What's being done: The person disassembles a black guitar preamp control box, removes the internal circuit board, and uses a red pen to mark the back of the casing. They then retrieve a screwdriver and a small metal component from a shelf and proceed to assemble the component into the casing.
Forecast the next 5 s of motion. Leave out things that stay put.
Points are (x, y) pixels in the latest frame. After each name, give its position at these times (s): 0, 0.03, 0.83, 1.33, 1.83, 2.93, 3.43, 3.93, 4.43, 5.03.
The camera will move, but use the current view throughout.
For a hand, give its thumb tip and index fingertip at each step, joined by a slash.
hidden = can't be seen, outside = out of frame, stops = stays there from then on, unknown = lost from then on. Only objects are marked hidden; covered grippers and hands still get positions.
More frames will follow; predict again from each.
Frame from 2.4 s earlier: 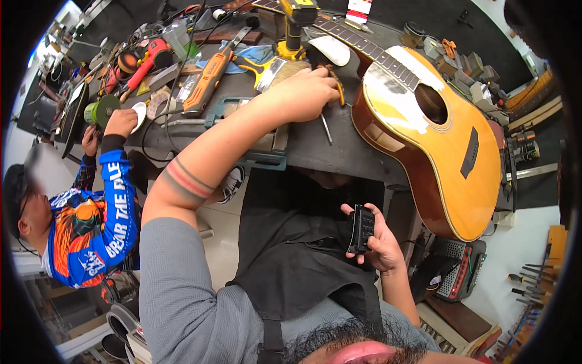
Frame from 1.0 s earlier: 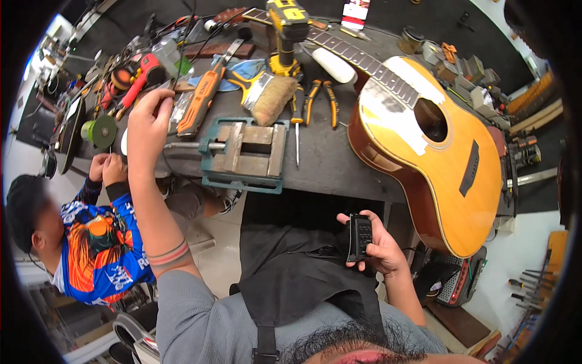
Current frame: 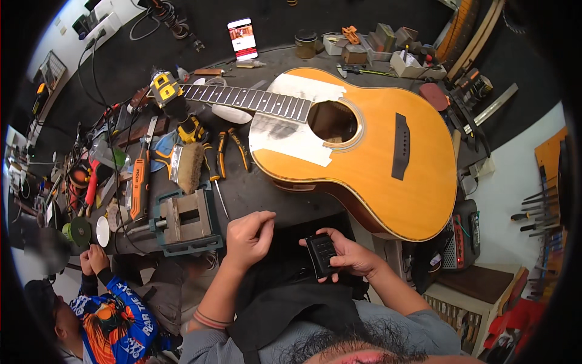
black guitar preamp control box: (321, 254) (320, 254) (325, 252) (324, 255) (306, 259) (317, 266) (316, 263) (306, 245) stops
black rectangular mounting frame: (316, 256) (316, 256) (321, 254) (320, 257) (303, 261) (312, 268) (311, 264) (302, 245) stops
thin red-handled needle file: hidden hidden hidden hidden hidden (255, 184) (269, 185) (223, 223) (249, 216) (265, 223)
left hand: (269, 220)/(270, 216) (270, 220)/(272, 217) (271, 253)/(271, 247) (274, 215)/(274, 208) (236, 187)/(236, 180) (229, 190)/(227, 185) (249, 199)/(247, 193) (227, 242)/(222, 242) (270, 228)/(266, 218) (276, 235)/(275, 230)
right hand: (331, 262)/(317, 233) (331, 262)/(316, 233) (337, 260)/(319, 230) (333, 263)/(318, 231) (314, 269)/(300, 235) (325, 276)/(310, 240) (326, 271)/(307, 235) (311, 256)/(307, 218) (301, 255)/(312, 217) (299, 256)/(316, 216)

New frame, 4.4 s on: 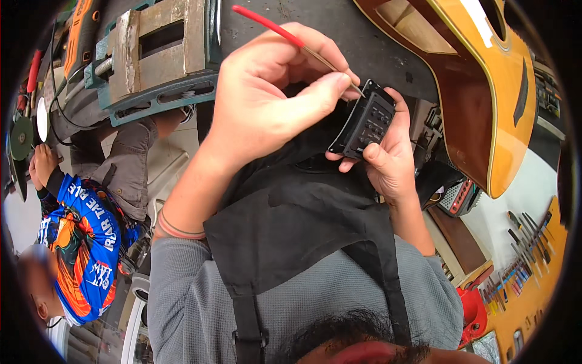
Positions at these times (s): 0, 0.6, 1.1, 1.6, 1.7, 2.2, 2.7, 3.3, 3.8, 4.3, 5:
black guitar preamp control box: (368, 123) (371, 124) (372, 125) (373, 125) (373, 125) (384, 117) (386, 118) (374, 126) (369, 136) (355, 118) (361, 122)
black rectangular mounting frame: (361, 120) (365, 121) (368, 123) (370, 123) (370, 123) hidden hidden (367, 125) (362, 135) (358, 116) (366, 121)
thin red-handled needle file: (298, 45) (321, 67) (336, 81) (335, 83) (335, 83) (362, 130) (363, 144) (228, 53) (235, 85) (302, 169) (338, 152)
left hand: (339, 81)/(338, 58) (337, 97)/(345, 87) (331, 100)/(345, 94) (331, 100)/(344, 95) (331, 100)/(344, 95) (338, 114)/(345, 109) (334, 125)/(346, 112) (278, 69)/(282, 49) (286, 98)/(286, 82) (347, 133)/(361, 129) (363, 124)/(386, 126)
right hand: (369, 146)/(381, 86) (365, 146)/(385, 87) (364, 146)/(385, 88) (362, 145)/(386, 88) (362, 145)/(385, 88) (356, 145)/(385, 89) (354, 146)/(385, 88) (374, 153)/(387, 86) (363, 166)/(384, 90) (348, 139)/(375, 81) (356, 139)/(375, 86)

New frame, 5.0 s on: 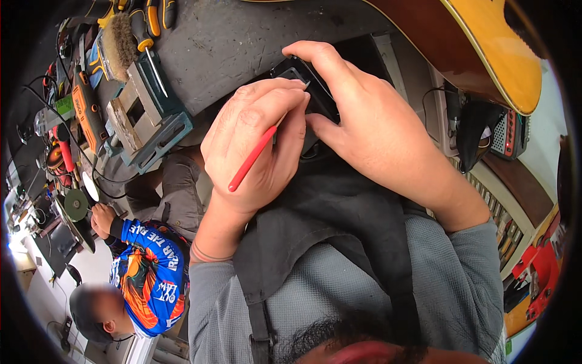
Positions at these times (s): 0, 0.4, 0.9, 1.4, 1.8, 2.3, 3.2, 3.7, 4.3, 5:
thin red-handled needle file: (271, 134) (271, 130) (280, 140) (284, 139) (278, 143) (283, 143) (295, 144) (291, 145) (293, 148) (295, 150)
left hand: (298, 95)/(298, 87) (298, 96)/(298, 86) (302, 98)/(300, 92) (306, 95)/(303, 94) (308, 97)/(303, 97) (307, 99)/(305, 97) (313, 99)/(305, 101) (312, 96)/(300, 104) (318, 97)/(306, 108) (323, 99)/(310, 108)

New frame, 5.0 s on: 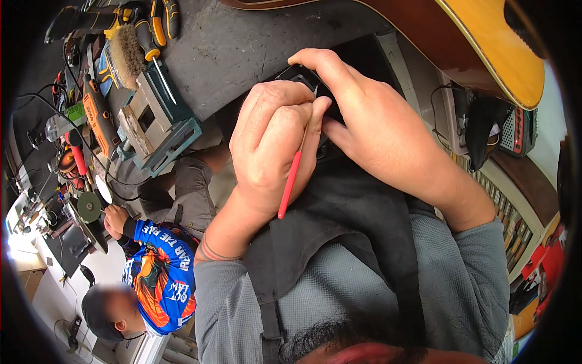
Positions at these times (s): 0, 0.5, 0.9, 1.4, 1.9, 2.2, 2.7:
black guitar preamp control box: (312, 90) (318, 96) (307, 115) (302, 134) (313, 140) (326, 147) (317, 175)
black rectangular mounting frame: (320, 92) (324, 96) (312, 112) (306, 130) (323, 137) (334, 141) (364, 125)
thin red-handled needle file: (298, 153) (299, 150) (210, 203) (250, 172) (280, 165) (306, 169) (276, 202)
left hand: (324, 102)/(311, 112) (317, 105)/(311, 113) (181, 168)/(190, 137) (289, 141)/(251, 151) (325, 160)/(276, 146) (335, 170)/(293, 155) (324, 201)/(273, 168)
right hand: (329, 113)/(303, 61) (327, 123)/(307, 70) (322, 142)/(303, 72) (330, 165)/(303, 87) (332, 169)/(313, 92) (351, 171)/(324, 86) (396, 130)/(325, 80)

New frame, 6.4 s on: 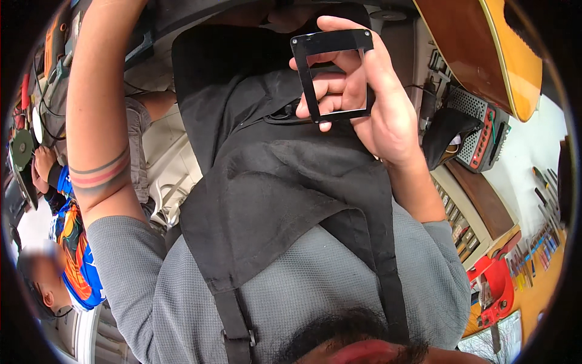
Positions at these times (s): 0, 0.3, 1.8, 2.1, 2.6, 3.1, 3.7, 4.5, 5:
black rectangular mounting frame: (333, 76) (328, 71) (261, 50) outside outside stops
thin red-handled needle file: hidden hidden (187, 102) (160, 67) (73, 107) (349, 67) hidden hidden hidden
right hand: (379, 36)/(319, 20) (347, 69)/(324, 19) (312, 70)/(289, 39) (302, 28)/(282, 34) (290, 1)/(280, 26) (324, 70)/(322, 48) (539, 139)/(543, 125) unknown

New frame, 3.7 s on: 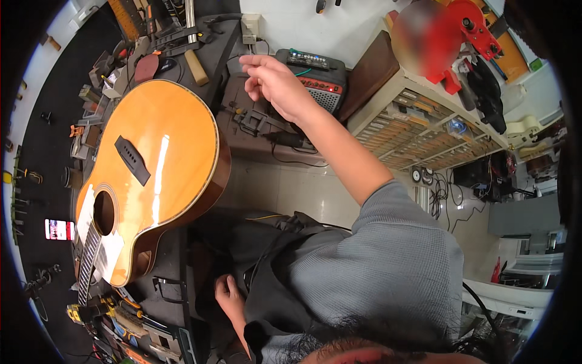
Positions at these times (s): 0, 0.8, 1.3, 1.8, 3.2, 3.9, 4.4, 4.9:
orange and grey rotary tool: (147, 361) (147, 361) (147, 361) (147, 361) outside (240, 363) (241, 361) (235, 343)
yellow and black pliers: (127, 302) (127, 302) (127, 302) (127, 302) hidden hidden (108, 323) (214, 306)
left hand: (229, 279)/(229, 278) (231, 309)/(223, 308) (229, 314)/(220, 310) outside outside outside/(212, 356) outside/(213, 350) (229, 353)/(213, 335)
right hand: (247, 71)/(235, 63) (125, 77)/(123, 81) (104, 176)/(93, 197) (255, 205)/(244, 199) (136, 298)/(133, 295) (112, 282)/(97, 268) (105, 313)/(104, 306) (226, 299)/(226, 298)

